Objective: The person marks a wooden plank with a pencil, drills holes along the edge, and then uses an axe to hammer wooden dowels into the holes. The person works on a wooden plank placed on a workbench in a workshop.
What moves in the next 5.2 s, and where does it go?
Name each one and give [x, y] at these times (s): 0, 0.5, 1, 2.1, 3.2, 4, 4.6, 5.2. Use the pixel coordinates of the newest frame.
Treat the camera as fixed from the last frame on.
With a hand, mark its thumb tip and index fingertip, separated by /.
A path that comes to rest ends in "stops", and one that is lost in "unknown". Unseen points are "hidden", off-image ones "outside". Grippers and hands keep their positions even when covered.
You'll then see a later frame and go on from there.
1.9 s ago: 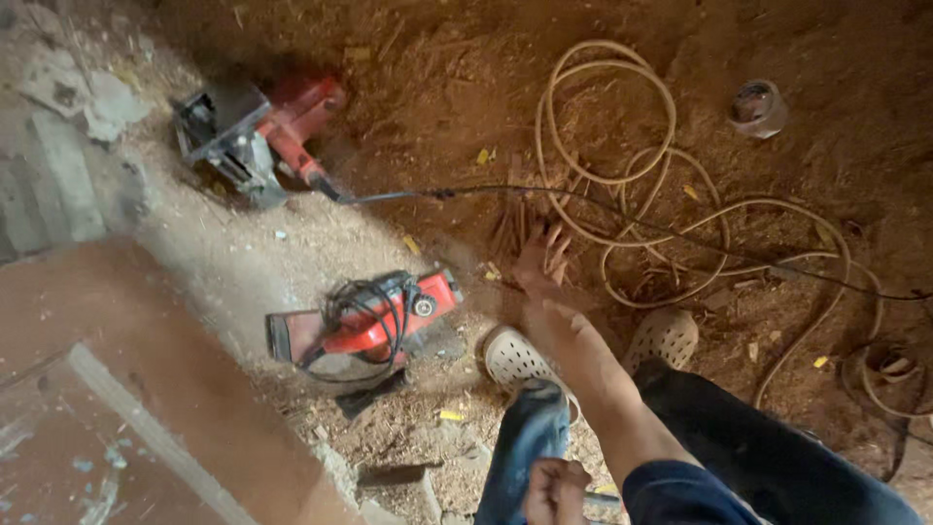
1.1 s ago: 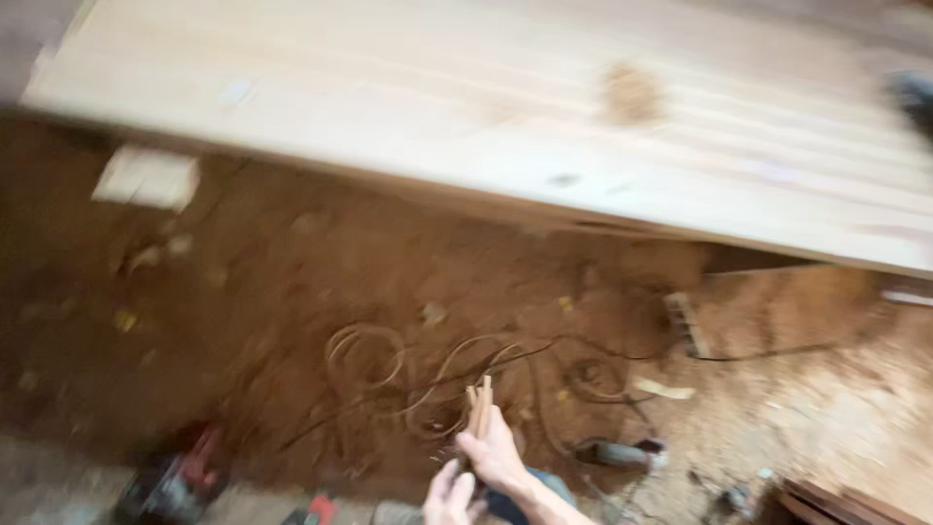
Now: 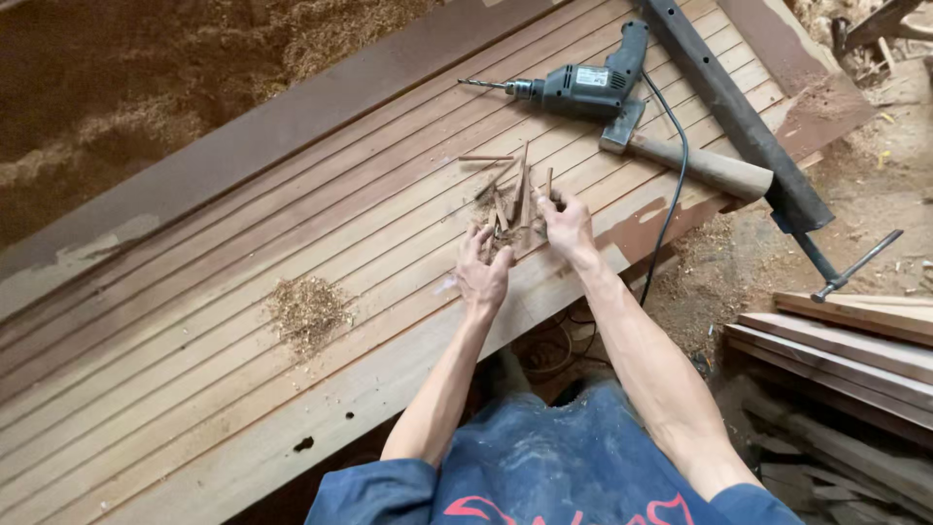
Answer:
axe with wooden handle: [674, 155] [674, 155] [639, 118] [924, 98] outside outside outside outside
bunch of wooden dowels: [507, 197] [513, 149] [444, 91] stops
wooden dowel: hidden hidden [490, 164] [697, 5] outside outside outside outside
left hand: [508, 250]/[491, 229] [534, 222]/[542, 199] [501, 209]/[505, 208] [671, 71]/[659, 82] [780, 3]/outside [780, 7]/outside [750, 25]/[740, 4] [747, 19]/[731, 5]
right hand: [539, 194]/[537, 201] [552, 215]/[546, 227] [623, 134]/[620, 94] outside outside outside outside outside

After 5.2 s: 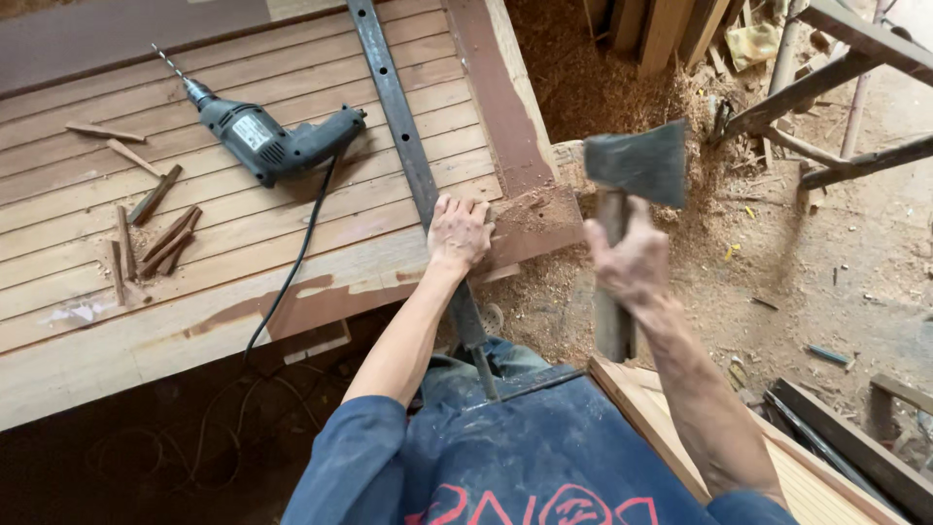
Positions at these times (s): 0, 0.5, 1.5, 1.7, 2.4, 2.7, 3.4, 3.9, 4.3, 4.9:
axe with wooden handle: [618, 216] [599, 255] [586, 321] [578, 341] [592, 297] [666, 258] [670, 205] [638, 202] [635, 199] [650, 192]
wooden dowel: hidden hidden hidden hidden [380, 265] [519, 220] [536, 209] [556, 195] [542, 187] [542, 187]
left hand: [492, 232]/[485, 214] [498, 228]/[488, 214] [433, 229]/[433, 227] [248, 251]/[213, 228] [377, 291]/[378, 258] [558, 241]/[543, 194] [571, 188]/[558, 197] [580, 194]/[576, 190] [560, 211]/[563, 208] [553, 207]/[555, 223]
right hand: [598, 230]/[618, 209] [580, 257]/[599, 243] [561, 325]/[578, 314] [556, 353]/[569, 343] [572, 310]/[582, 293] [648, 272]/[653, 262] [658, 227]/[657, 207] [633, 216]/[633, 204] [633, 218]/[627, 200] [639, 206]/[634, 183]

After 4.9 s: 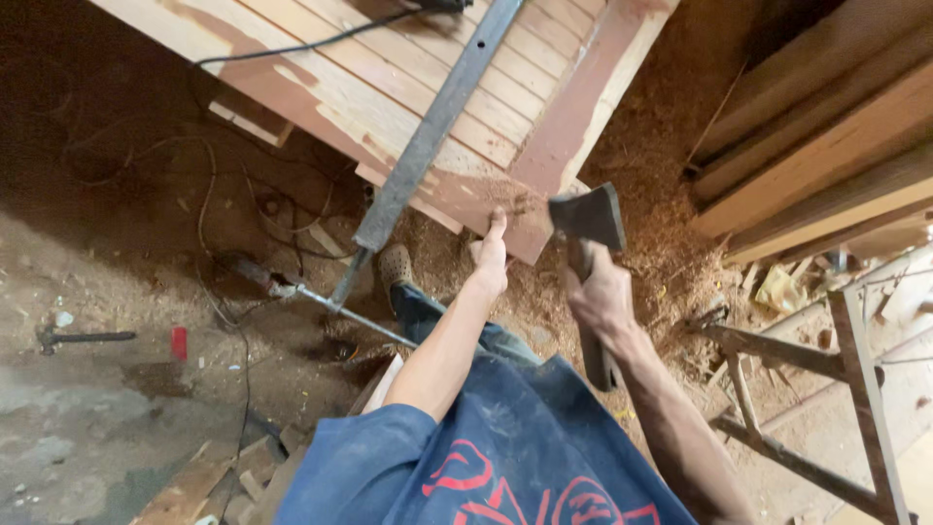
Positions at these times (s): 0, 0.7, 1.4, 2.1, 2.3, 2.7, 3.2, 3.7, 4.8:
axe with wooden handle: [586, 260] [637, 234] [750, 253] [526, 240] [508, 232] [488, 241] [529, 238] [556, 231] [629, 85]
wooden dowel: hidden hidden hidden hidden hidden hidden outside [606, 2] [618, 8]
left hand: [502, 214]/[494, 234] [497, 211]/[478, 166] [496, 203]/[484, 161] [451, 207]/[438, 170] [351, 142]/[367, 157] [146, 15]/outside [329, 49]/[346, 21] [567, 63]/[567, 51] [554, 73]/[569, 64]
right hand: [567, 264]/[579, 242] [611, 257]/[633, 233] [636, 224]/[656, 210] [508, 255]/[523, 237] [485, 271]/[495, 261] [466, 250]/[483, 248] [504, 239]/[513, 234] [537, 225]/[536, 225] [609, 73]/[633, 64]

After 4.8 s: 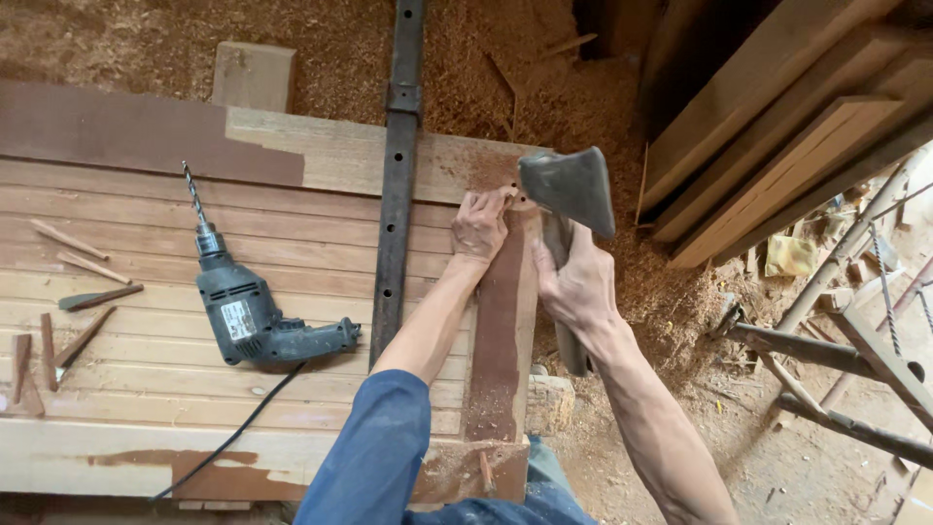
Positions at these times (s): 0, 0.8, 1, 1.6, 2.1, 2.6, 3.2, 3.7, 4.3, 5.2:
axe with wooden handle: [563, 236] [581, 209] [634, 158] [651, 160] [667, 139] [567, 182] [562, 187] [548, 236] [491, 350] [512, 378]
wooden dowel: [509, 191] [498, 175] stops
left hand: [498, 204]/[508, 191] [480, 315]/[459, 279] [461, 338]/[440, 304] [454, 330]/[441, 300] [456, 327]/[443, 300] [464, 328]/[443, 299] [468, 333]/[449, 306] [466, 326]/[448, 300] [251, 322]/[234, 313] [461, 240]/[456, 231]
right hand: [535, 241]/[558, 207] [566, 236]/[586, 209] [571, 178]/[598, 153] [549, 163]/[573, 144] [611, 153]/[638, 150] [548, 215]/[569, 201] [549, 218]/[567, 205] [527, 248]/[546, 228] [478, 379]/[490, 374] [498, 401]/[511, 382]

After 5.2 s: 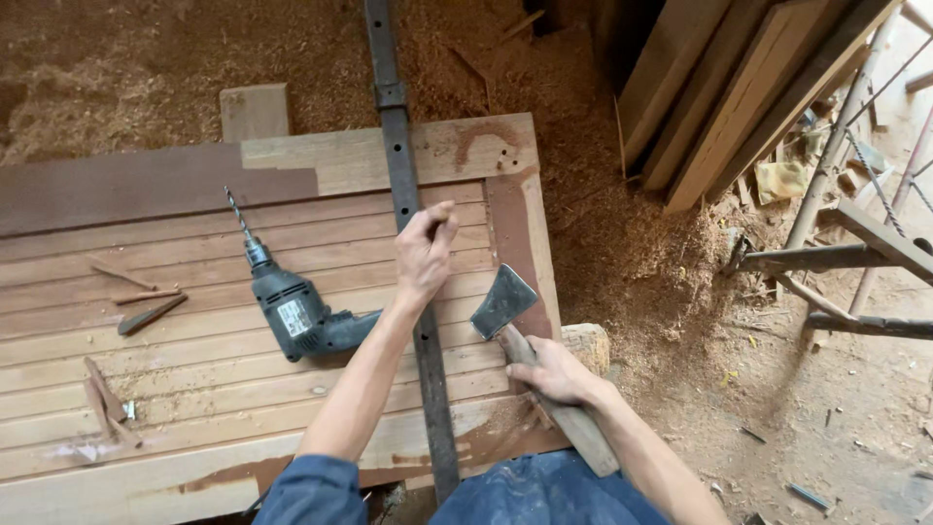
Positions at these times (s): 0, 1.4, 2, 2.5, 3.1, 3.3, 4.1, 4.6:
axe with wooden handle: [522, 347] [553, 188] [553, 158] [527, 164] [542, 176] [588, 121] [650, 75] [543, 218]
wooden dowel: [440, 213] [498, 134] [488, 120] stops
left hand: [455, 214]/[450, 207] [494, 147]/[492, 145] [512, 192]/[473, 143] [499, 308]/[475, 268] [500, 306]/[480, 268] [501, 303]/[479, 267] [507, 295]/[488, 263] [499, 272]/[483, 241]
right hand: [510, 370]/[522, 353] [538, 205]/[554, 190] [535, 178]/[554, 170] [510, 184]/[529, 170] [525, 187]/[546, 173] [568, 148]/[593, 129] [587, 111]/[611, 92] [523, 233]/[537, 221]

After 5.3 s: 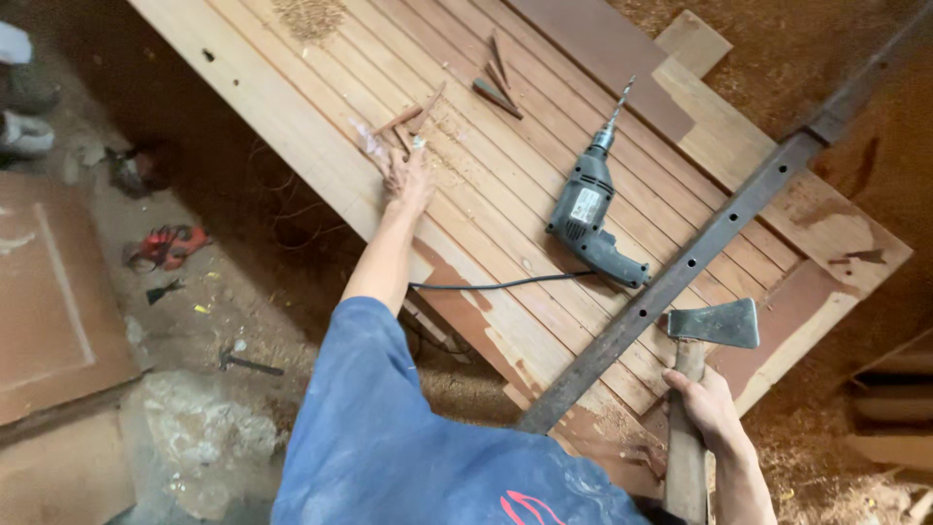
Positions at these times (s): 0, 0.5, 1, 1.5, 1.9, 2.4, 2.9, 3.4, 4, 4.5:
axe with wooden handle: [692, 367] [706, 370] [736, 436] [765, 429] [887, 358] [862, 318] [930, 344] [926, 344] outside [869, 336]
wooden dowel: [401, 141] [657, 182] outside outside outside outside outside stops
left hand: [427, 157]/[419, 139] [578, 173]/[576, 158] [843, 263]/[848, 253] [852, 260]/[844, 249] [839, 275]/[838, 266] [832, 290]/[835, 273] [700, 324]/[716, 285] [683, 338]/[702, 295] [686, 334]/[703, 292] [691, 334]/[709, 294]
right hand: [667, 374]/[669, 377] [682, 368]/[682, 373] [718, 425]/[709, 428] [748, 414]/[739, 409] [861, 353]/[863, 359] [840, 323]/[859, 333] [902, 341]/[915, 353] [896, 340]/[908, 351] [919, 345]/outside [853, 325]/[873, 334]

